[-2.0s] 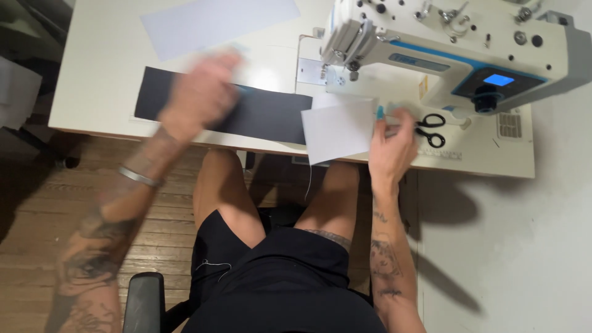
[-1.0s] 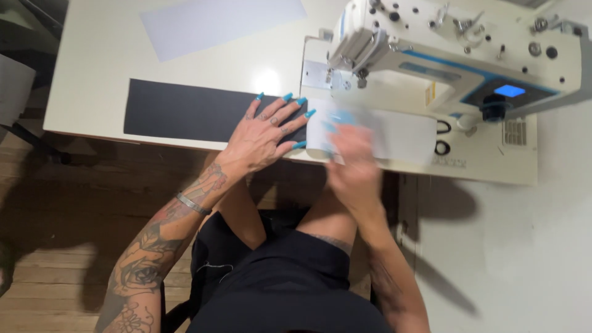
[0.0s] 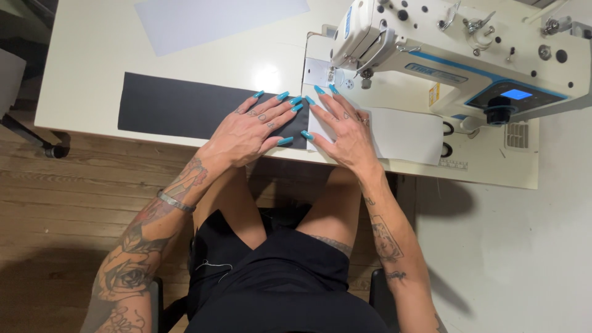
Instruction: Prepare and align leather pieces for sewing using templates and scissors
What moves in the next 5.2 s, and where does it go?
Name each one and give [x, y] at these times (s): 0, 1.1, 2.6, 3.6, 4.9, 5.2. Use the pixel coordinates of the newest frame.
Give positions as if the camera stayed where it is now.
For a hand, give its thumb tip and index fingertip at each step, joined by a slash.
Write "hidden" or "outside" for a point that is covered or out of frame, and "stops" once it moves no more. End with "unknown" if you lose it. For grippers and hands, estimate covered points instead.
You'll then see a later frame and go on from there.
black leather strip: [213, 111] [219, 108] [217, 112] [214, 112] [247, 83] [246, 80]
white fabric strip: [375, 133] [378, 129] [378, 134] [375, 135] [397, 111] [400, 105]
left hand: [283, 139]/[296, 111] [297, 112]/[308, 102] [295, 129]/[317, 118] [293, 114]/[312, 93] [320, 117]/[328, 87] [320, 114]/[328, 84]
right hand: [309, 134]/[312, 107] [303, 148]/[314, 103] [305, 157]/[320, 112] [309, 159]/[300, 132] [337, 131]/[336, 100] [338, 129]/[338, 96]

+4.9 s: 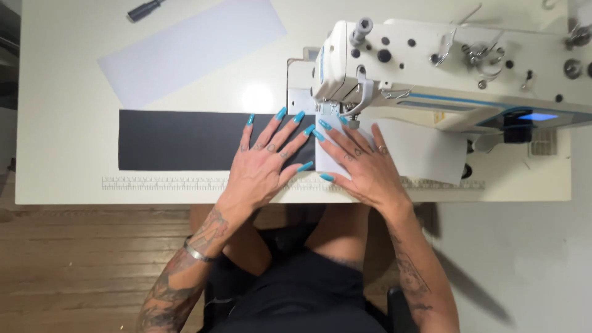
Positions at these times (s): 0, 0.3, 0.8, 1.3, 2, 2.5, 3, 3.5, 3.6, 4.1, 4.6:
black leather strip: [217, 142] [217, 137] [217, 136] [217, 132] [217, 132] [215, 135] [214, 140] [214, 154] [212, 157] [215, 155] [213, 139]
white fabric strip: [390, 148] [393, 143] [393, 140] [394, 139] [392, 139] [392, 143] [389, 151] [386, 170] [384, 173] [389, 174] [389, 156]
left hand: [304, 166]/[309, 132] [303, 161]/[309, 128] [303, 158]/[308, 126] [301, 156]/[308, 124] [301, 155]/[309, 124] [299, 151]/[307, 126] [298, 155]/[301, 124] [295, 165]/[286, 126] [289, 165]/[286, 132] [290, 161]/[285, 128] [287, 144]/[285, 111]
right hand: [325, 175]/[321, 141] [326, 174]/[322, 136] [326, 172]/[322, 134] [326, 170]/[321, 132] [326, 170]/[324, 132] [327, 170]/[324, 135] [332, 164]/[340, 131] [330, 183]/[336, 146] [328, 185]/[336, 150] [331, 186]/[338, 149] [332, 171]/[337, 134]

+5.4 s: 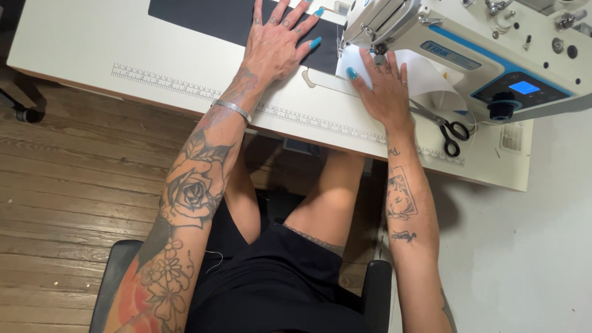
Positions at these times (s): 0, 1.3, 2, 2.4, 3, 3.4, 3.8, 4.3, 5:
black leather strip: [242, 20] hidden outside [272, 26] [332, 98] [313, 110] [344, 116] [356, 139] [354, 176]
white fabric strip: [407, 72] [421, 72] [402, 67] outside outside outside [262, 33] [245, 96] [282, 145]
right hand: [354, 74]/[362, 49] [370, 55]/[379, 50] [352, 90]/[357, 64] [354, 94]/[362, 72] [383, 81]/[391, 66] [369, 94]/[372, 82] [400, 86]/[389, 83] [432, 91]/[407, 75] [477, 151]/[476, 131]

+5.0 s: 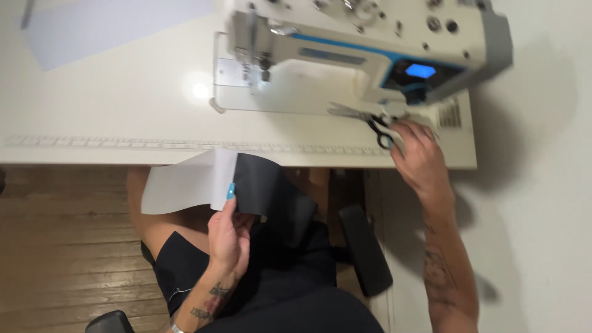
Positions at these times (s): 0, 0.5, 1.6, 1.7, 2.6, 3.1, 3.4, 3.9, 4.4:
black leather strip: [276, 196] [250, 187] [246, 178] [246, 176] [247, 183] [233, 241] [225, 266] [168, 281] [151, 287]
white fabric strip: [190, 182] [190, 185] [184, 184] [183, 183] [181, 184] [195, 224] [181, 250] [155, 257] [145, 258]
black-handled scissors: [372, 120] [369, 141] [282, 155] [280, 153] [292, 151] [300, 150] [270, 169] [227, 172] [232, 186]
left hand: [233, 197]/[248, 197] [222, 185]/[220, 175] [214, 173]/[227, 178] [216, 170]/[229, 177] [214, 175]/[223, 176] [219, 237]/[216, 214] [190, 258]/[206, 280] outside/[75, 309] outside
right hand: [397, 145]/[391, 126] [385, 163]/[389, 154] [290, 174]/[302, 164] [290, 171]/[301, 162] [304, 167]/[313, 160] [265, 225]/[260, 191] [216, 234]/[229, 222] [170, 252]/[190, 238] [173, 262]/[193, 249]

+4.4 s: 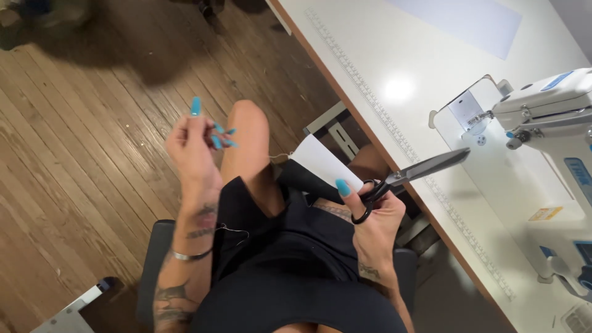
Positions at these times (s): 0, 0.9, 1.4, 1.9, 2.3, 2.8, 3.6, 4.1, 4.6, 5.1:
black leather strip: [307, 183] [338, 186] [341, 187] [363, 200] [364, 198] [366, 209] [375, 205] [377, 229] [359, 217] [383, 196]
white fabric strip: [324, 164] [356, 171] [361, 169] [385, 188] [385, 185] [383, 200] [399, 192] [397, 212] [363, 185] [387, 159]
black-handled scissors: [398, 179] [422, 191] [418, 205] [439, 214] [447, 217] [449, 227] [467, 233] [465, 239] [434, 216] [341, 226]
left hand: [204, 115]/[214, 129] [272, 120]/[281, 131] [270, 103]/[275, 116] [375, 175]/[372, 175] [295, 111]/[302, 121] [322, 133]/[329, 143] [269, 107]/[269, 111] [375, 205]/[367, 204] [346, 180]/[336, 183] [361, 159]/[347, 161]
right hand: [338, 186]/[355, 192] [367, 193]/[383, 200] [367, 196]/[381, 206] [384, 205]/[399, 215] [393, 211]/[407, 220] [398, 218]/[410, 228] [413, 219]/[421, 234] [408, 228]/[423, 243] [399, 228]/[406, 230] [369, 253]/[327, 264]

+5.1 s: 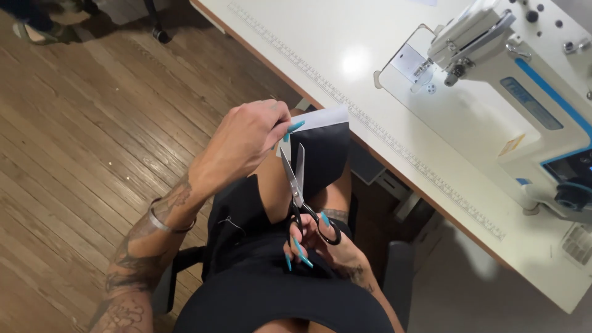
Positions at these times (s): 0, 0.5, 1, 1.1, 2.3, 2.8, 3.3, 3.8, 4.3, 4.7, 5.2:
black leather strip: [322, 157] [333, 153] [303, 152] [301, 153] [325, 181] [288, 141] [262, 132] [203, 75] outside [163, 15] [207, 45]
white fabric strip: [316, 119] [327, 122] [274, 132] [272, 139] [278, 182] [245, 148] hidden hidden hidden hidden hidden
white fabric strip: outside outside outside outside outside outside outside outside [327, 59] [359, 204] [277, 121]
black-handled scissors: [298, 199] [305, 170] [441, 194] [477, 198] [474, 184] stops
left hand: [291, 125]/[279, 131] [295, 147]/[289, 154] [277, 149]/[281, 154] [279, 149]/[279, 162] [247, 132]/[246, 132] [137, 74]/[144, 79] [116, 26]/outside [179, 69]/[156, 76] outside/[122, 9] [140, 20]/[126, 43] [190, 54]/[181, 83]
right hand: [324, 217]/[293, 240] [322, 208]/[298, 217] [428, 221]/[438, 210] [474, 228]/[497, 215] [500, 193]/[485, 184] [339, 167]/[336, 158] [278, 154]/[287, 131] outside [249, 76]/[249, 26] [355, 137]/[330, 146] [216, 60]/[217, 63]

